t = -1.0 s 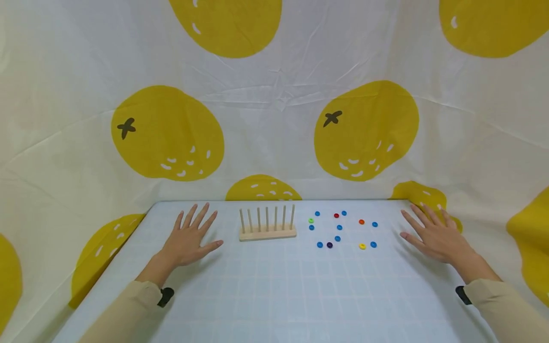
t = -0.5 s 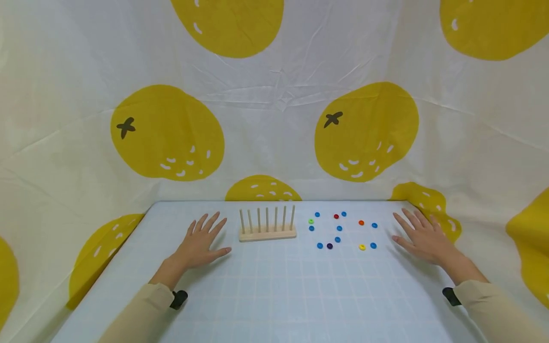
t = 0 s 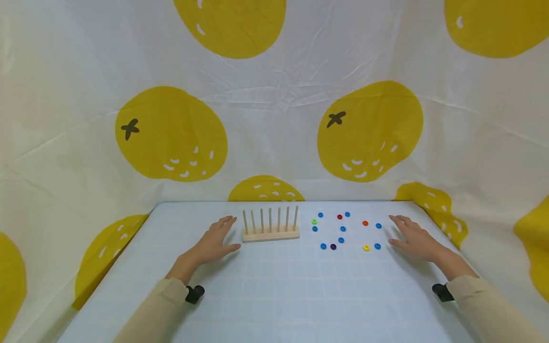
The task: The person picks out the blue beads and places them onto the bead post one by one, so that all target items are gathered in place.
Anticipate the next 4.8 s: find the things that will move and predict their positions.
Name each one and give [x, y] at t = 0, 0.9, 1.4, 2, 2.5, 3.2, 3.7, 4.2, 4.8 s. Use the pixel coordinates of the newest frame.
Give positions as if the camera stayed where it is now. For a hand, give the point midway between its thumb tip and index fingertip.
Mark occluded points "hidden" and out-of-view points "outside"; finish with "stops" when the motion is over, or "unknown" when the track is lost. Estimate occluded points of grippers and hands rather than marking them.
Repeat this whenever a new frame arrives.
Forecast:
blue bead: [378, 226] [378, 226] [378, 226] [377, 227] [377, 227] [377, 223] [367, 220] [350, 218] [332, 216]
left hand: [235, 233] [249, 236] stops
right hand: [391, 231] [384, 230] [381, 230] [381, 232] [382, 232] [379, 227] [367, 224] [350, 221] [332, 219]

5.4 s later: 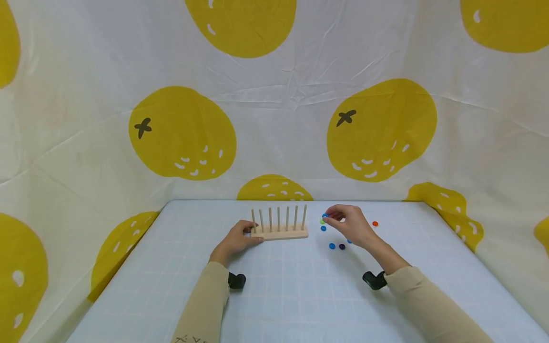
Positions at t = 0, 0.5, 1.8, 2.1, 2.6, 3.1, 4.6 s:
blue bead: [325, 215] [311, 216] [267, 208] [257, 207] [253, 207] [252, 210] [255, 231]
right hand: [324, 220] [311, 221] [264, 213] [255, 210] [250, 210] [249, 213] [252, 215]

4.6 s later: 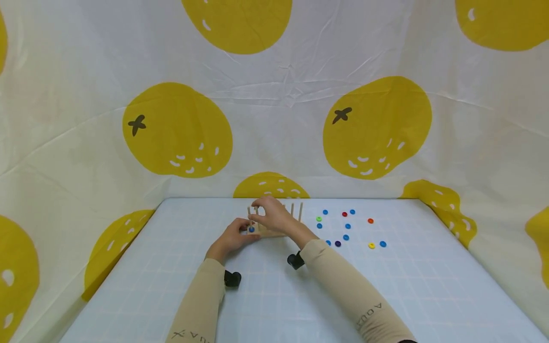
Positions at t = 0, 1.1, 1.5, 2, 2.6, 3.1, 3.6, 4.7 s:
blue bead: [383, 244] [383, 244] [383, 244] [383, 244] [383, 244] [383, 244] [383, 243] [370, 230]
right hand: [248, 213] [295, 209] [321, 206] [348, 211] [375, 226] [386, 245] [385, 248] [371, 236]

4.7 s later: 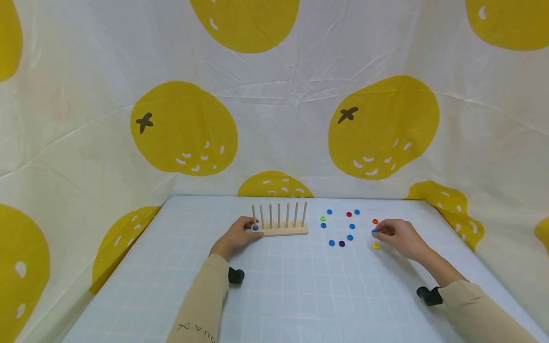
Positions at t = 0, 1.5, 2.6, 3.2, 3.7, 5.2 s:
blue bead: [375, 231] [307, 218] [272, 212] [259, 204] [254, 202] [255, 226]
right hand: [375, 236] [305, 222] [269, 217] [256, 207] [251, 207] [252, 211]

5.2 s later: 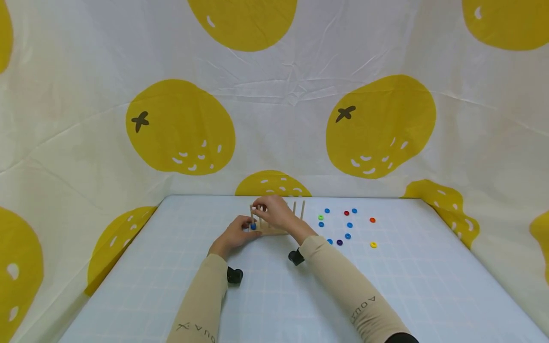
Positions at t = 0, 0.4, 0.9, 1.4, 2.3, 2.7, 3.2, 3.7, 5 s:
right hand: [250, 211] [255, 209] [277, 207] [313, 206] [357, 204] [360, 209] [357, 213] [357, 215] [351, 207]

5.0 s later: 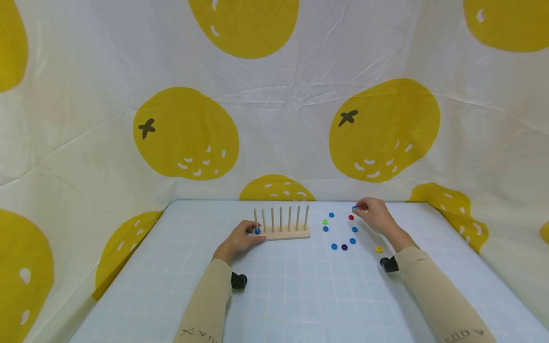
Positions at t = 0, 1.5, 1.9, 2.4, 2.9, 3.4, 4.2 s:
blue bead: [354, 208] [323, 209] [313, 208] [298, 208] [286, 209] [274, 210] [260, 207]
right hand: [355, 211] [323, 213] [312, 213] [296, 213] [284, 213] [272, 213] [258, 211]

